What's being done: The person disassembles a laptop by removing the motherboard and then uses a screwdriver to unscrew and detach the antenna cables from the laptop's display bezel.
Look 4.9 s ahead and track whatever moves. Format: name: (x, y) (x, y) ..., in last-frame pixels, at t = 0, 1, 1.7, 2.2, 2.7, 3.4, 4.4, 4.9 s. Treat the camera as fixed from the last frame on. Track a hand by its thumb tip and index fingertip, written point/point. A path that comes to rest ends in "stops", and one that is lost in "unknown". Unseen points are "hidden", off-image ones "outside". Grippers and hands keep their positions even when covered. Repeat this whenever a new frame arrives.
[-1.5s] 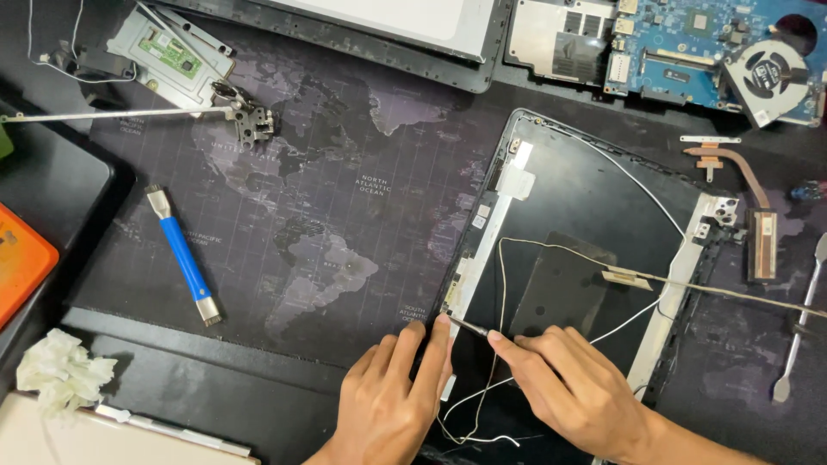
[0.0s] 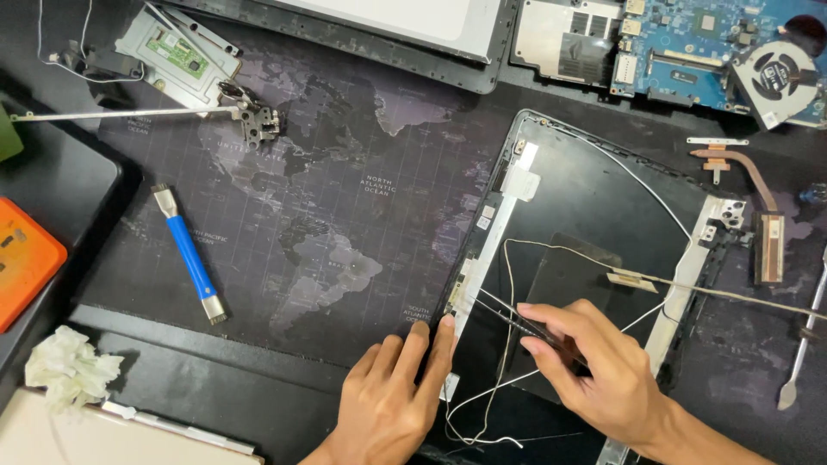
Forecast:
metal tweezers: (536, 331) (538, 326) (551, 318) (572, 288) (518, 249) (502, 268) (504, 285) (507, 293)
left hand: (429, 359)/(446, 317) (449, 341)/(449, 299) stops
right hand: (528, 342)/(529, 306) (524, 337)/(522, 300) (546, 332)/(544, 295) (560, 311)/(551, 278) (499, 274)/(492, 253) (480, 289)/(474, 272) (472, 301)/(475, 288) (474, 299)/(475, 289)

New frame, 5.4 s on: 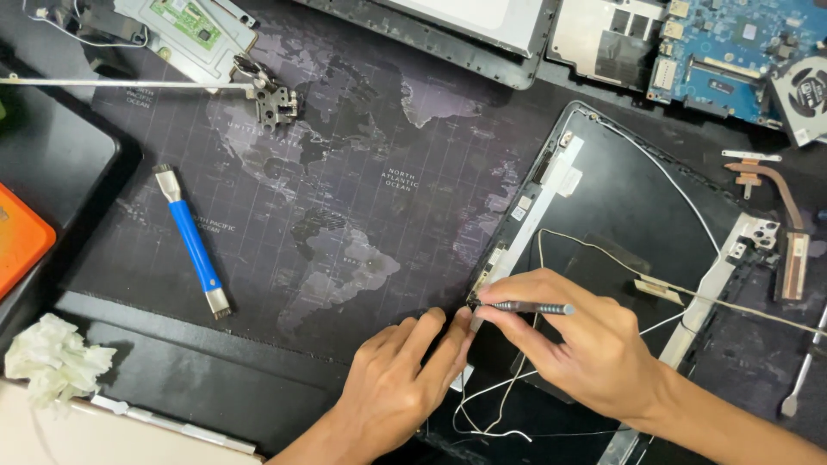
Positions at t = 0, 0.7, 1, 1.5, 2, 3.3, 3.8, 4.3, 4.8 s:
black laptop display cover: (583, 315) (584, 314) (583, 313) (581, 322) (618, 320) (596, 350) (592, 345) (591, 347) (588, 351)
metal tweezers: (522, 307) (524, 307) (524, 315) (600, 264) (808, 313) (783, 317) (649, 303) (649, 300) (652, 297)
white antenna cable: (717, 252) (717, 252) (717, 252) (717, 252) (717, 252) (658, 285) (641, 266) stops
left hand: (466, 345)/(467, 310) (464, 344)/(465, 309) (463, 342)/(464, 307) (466, 345)/(467, 311) (485, 322)/(486, 290) (539, 254)/(545, 207) (531, 265)/(544, 212) (529, 267)/(542, 211) (530, 268)/(551, 215)
right hand: (490, 314)/(497, 291) (489, 313)/(496, 295) (491, 315)/(495, 295) (543, 295)/(540, 273) (756, 280)/(781, 266) (718, 288)/(730, 254) (611, 288)/(627, 269) (626, 300)/(623, 263) (640, 297)/(633, 260)

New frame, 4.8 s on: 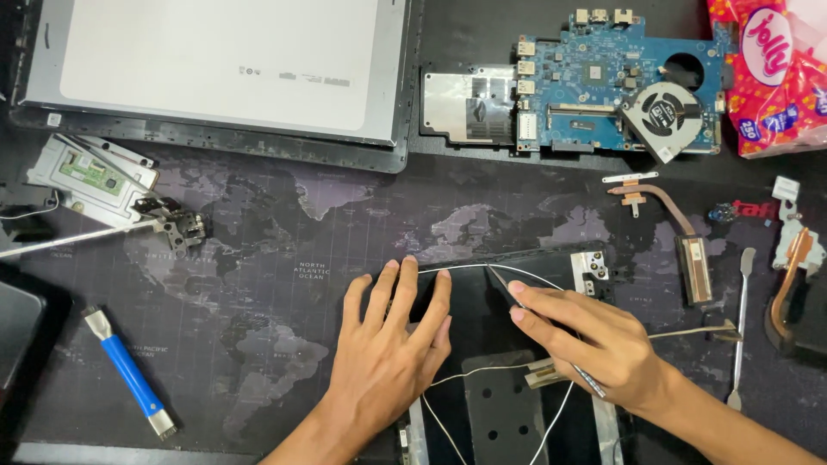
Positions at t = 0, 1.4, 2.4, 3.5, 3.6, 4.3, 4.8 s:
black laptop display cover: (501, 398) (504, 394) (505, 396) (502, 396) (502, 396) (478, 400) (477, 401)
metal tweezers: (548, 333) (555, 327) (578, 328) (581, 325) (584, 326) (585, 332) (586, 321)
white antenna cable: (560, 291) (552, 289) (563, 294) (561, 284) (561, 284) (537, 314) (539, 315)
left hand: (442, 325)/(444, 276) (465, 308)/(482, 265) (465, 310)/(489, 266) (490, 312)/(507, 257) (489, 313)/(506, 259) (458, 318)/(485, 260) (465, 314)/(488, 260)
right hand: (544, 333)/(521, 304) (549, 325)/(531, 300) (554, 322)/(554, 309) (560, 321)/(556, 302) (566, 321)/(561, 301) (559, 323)/(557, 303) (559, 310)/(557, 296)

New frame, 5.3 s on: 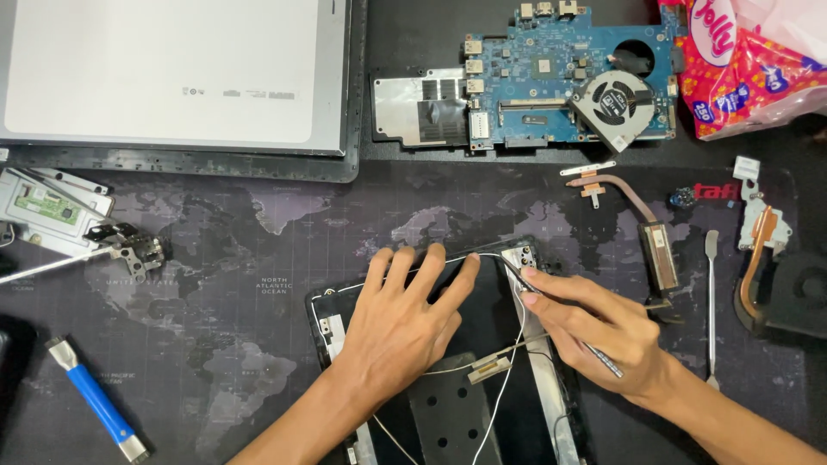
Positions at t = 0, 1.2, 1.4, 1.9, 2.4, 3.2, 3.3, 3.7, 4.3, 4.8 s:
metal tweezers: (562, 319) (577, 309) (578, 309) (579, 308) (585, 306) (611, 314) (587, 324) (577, 316) stops
white antenna cable: (522, 310) (527, 309) (528, 309) (528, 310) (531, 311) (539, 311) stops
right hand: (531, 304)/(532, 296) (544, 295)/(546, 288) (546, 296)/(547, 289) (546, 295)/(547, 285) (546, 292)/(552, 286) (571, 286)/(581, 282) (551, 302)/(566, 297) (544, 302)/(553, 301) stops

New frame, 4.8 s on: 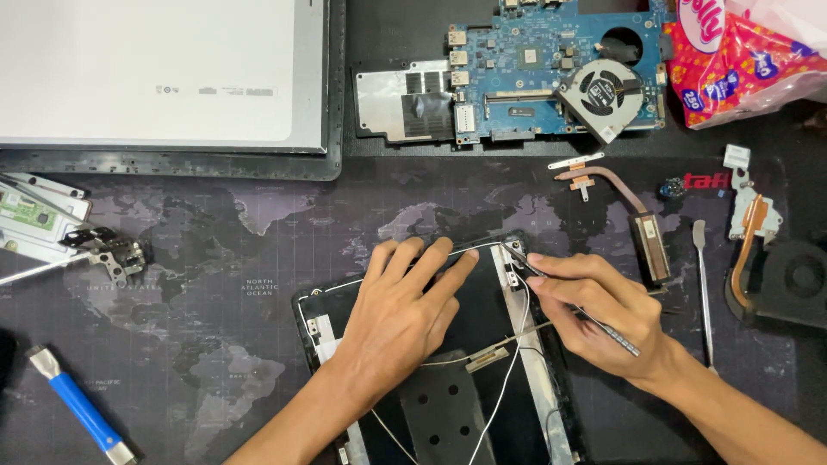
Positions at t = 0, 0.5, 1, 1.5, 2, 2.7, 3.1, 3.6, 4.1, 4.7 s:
black laptop display cover: (442, 399) (442, 399) (443, 396) (441, 398) (440, 400) (440, 399) (437, 389) (432, 398) (466, 373) (448, 364)
metal tweezers: (570, 300) (571, 300) (573, 299) (572, 304) (570, 304) (592, 298) (614, 299) (571, 305) (670, 284) (757, 197)
white antenna cable: (529, 301) (529, 300) (530, 298) (527, 300) (528, 300) (530, 299) (517, 286) (474, 289) (432, 281) (362, 304)
grey display cable with connector: (486, 357) (486, 357) (486, 357) (486, 357) (486, 357) (486, 357) (486, 357) (450, 328) (472, 298) (610, 116)
left hand: (451, 301)/(468, 253) (452, 301)/(469, 251) (457, 297)/(476, 248) (451, 288)/(486, 242) (451, 290)/(488, 240) (460, 281)/(496, 244) (468, 276)/(482, 233) (409, 258)/(412, 208) (359, 290)/(324, 240) (318, 361)/(242, 346)
right hand: (536, 286)/(545, 285) (537, 289)/(544, 285) (540, 283)/(549, 283) (538, 286)/(548, 284) (536, 287)/(543, 282) (548, 279)/(557, 274) (563, 275)/(569, 257) (552, 324)/(550, 314) (616, 271)/(619, 276) (734, 189)/(735, 190)

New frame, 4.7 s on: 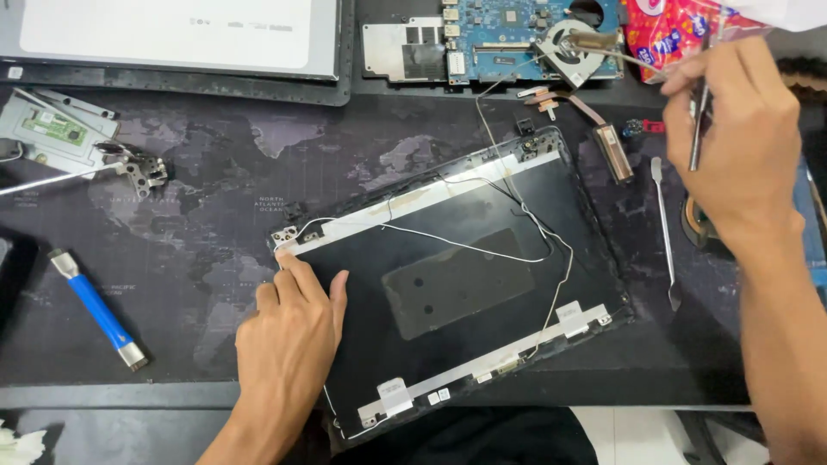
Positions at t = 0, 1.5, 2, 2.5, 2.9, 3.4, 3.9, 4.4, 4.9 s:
black laptop display cover: (455, 282) (404, 272) (406, 272) (399, 270) (396, 273) (396, 273) (404, 272) stops
metal tweezers: (700, 110) (366, 221) (332, 197) (347, 194) stops
white antenna cable: (381, 226) (292, 226) (270, 200) (282, 202) stops
grey display cable with connector: (592, 43) (469, 103) stops
left hand: (338, 276)/(273, 253) (296, 271)/(275, 275) (295, 268)/(259, 250) (293, 272)/(256, 252) (294, 292)/(263, 262) (277, 277)/(262, 259) (275, 289)/(271, 267) (266, 309)/(271, 278) (266, 316)/(272, 277)
right hand: (684, 107)/(684, 105) (332, 233)/(327, 213) (305, 208)/(294, 201) (320, 208)/(310, 199) stops

